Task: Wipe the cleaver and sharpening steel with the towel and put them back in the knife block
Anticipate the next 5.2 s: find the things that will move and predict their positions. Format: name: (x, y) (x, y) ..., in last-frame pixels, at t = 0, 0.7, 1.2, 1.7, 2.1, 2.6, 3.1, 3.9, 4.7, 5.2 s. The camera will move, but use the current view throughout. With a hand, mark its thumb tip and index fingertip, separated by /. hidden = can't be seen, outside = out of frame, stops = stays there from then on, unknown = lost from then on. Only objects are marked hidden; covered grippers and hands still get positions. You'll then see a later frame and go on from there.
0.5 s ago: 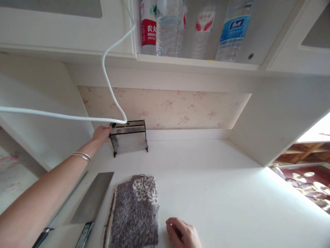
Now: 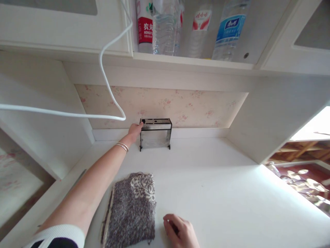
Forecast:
grey patterned towel: (131, 210) (131, 210) (110, 234) (157, 173) (153, 175) (164, 182) (158, 191) (177, 175) (154, 187) (169, 178)
steel cleaver: (91, 203) (91, 203) (91, 203) (91, 206) (115, 183) (142, 179) (151, 171) (143, 201) (135, 214) (144, 203)
left hand: (145, 122)/(142, 129) (102, 189)/(102, 189) (87, 234)/(81, 234) (93, 225)/(79, 237) (116, 210)/(114, 209) (141, 215)/(138, 213) (147, 221)/(149, 212) (125, 247)/(133, 233) (133, 212)/(139, 227) (125, 218)/(133, 230)
right hand: (165, 221)/(163, 224) (162, 193)/(160, 187) (115, 243)/(116, 212) (160, 176)/(160, 170) (156, 180)/(153, 171) (163, 184)/(157, 184) (152, 194)/(150, 188) (175, 173)/(173, 167) (150, 193)/(150, 181) (164, 181)/(167, 169)

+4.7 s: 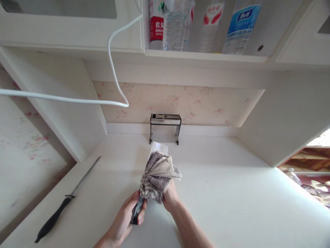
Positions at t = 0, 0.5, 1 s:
grey patterned towel: (159, 176) (174, 170) (199, 168)
steel cleaver: (141, 196) (150, 189) (145, 186)
left hand: (140, 193)/(145, 206) (133, 197)/(140, 207) (129, 205)/(129, 214)
right hand: (155, 180)/(156, 170) (169, 170)/(172, 161) (204, 163)/(198, 158)

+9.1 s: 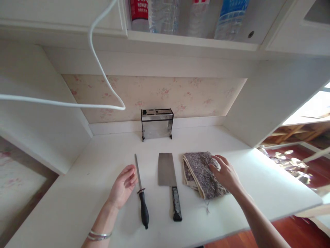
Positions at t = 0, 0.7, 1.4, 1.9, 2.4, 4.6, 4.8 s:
steel cleaver: (169, 178) (169, 178) (167, 175) (184, 149) (181, 97) (167, 108) (167, 108)
black-handled sharpening steel: (141, 190) (141, 190) (141, 190) (141, 190) (141, 190) (138, 173) (142, 135)
left hand: (133, 171)/(134, 167) (131, 175)/(131, 171) (128, 174)/(129, 170) (127, 172)/(128, 170) (126, 169)/(127, 168) (142, 180)/(143, 183) (143, 142)/(146, 139)
right hand: (211, 164)/(211, 157) (187, 210)/(171, 203) (179, 205)/(174, 199) (198, 143)/(199, 142) (201, 83)/(203, 86) (174, 113)/(175, 115) (184, 137)/(181, 140)

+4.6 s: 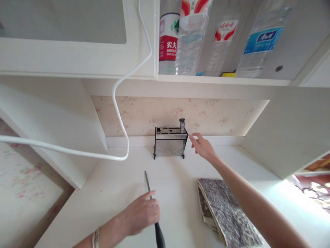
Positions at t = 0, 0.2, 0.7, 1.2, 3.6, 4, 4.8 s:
black and steel knife block: (170, 143) (170, 143) (170, 143) (170, 143) (206, 144) stops
black-handled sharpening steel: (153, 205) (159, 163) (161, 107) (166, 110) (209, 129) stops
left hand: (157, 214)/(159, 221) (160, 171)/(163, 168) (164, 106)/(159, 103) (170, 108)/(167, 103) (193, 141)/(192, 141) (181, 172)/(182, 179) (173, 223)/(178, 221)
right hand: (191, 137)/(190, 137) (201, 164)/(196, 164) (201, 178)/(196, 182) (201, 178)/(197, 184) (234, 220)/(231, 207) (234, 210)/(230, 201) (174, 219)/(169, 215)

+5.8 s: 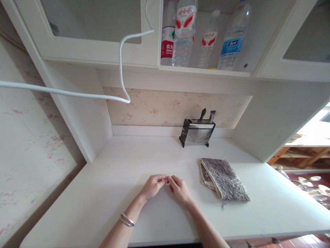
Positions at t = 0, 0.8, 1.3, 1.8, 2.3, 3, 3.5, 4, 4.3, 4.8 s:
right hand: (169, 177)/(168, 185) (172, 180)/(169, 186) stops

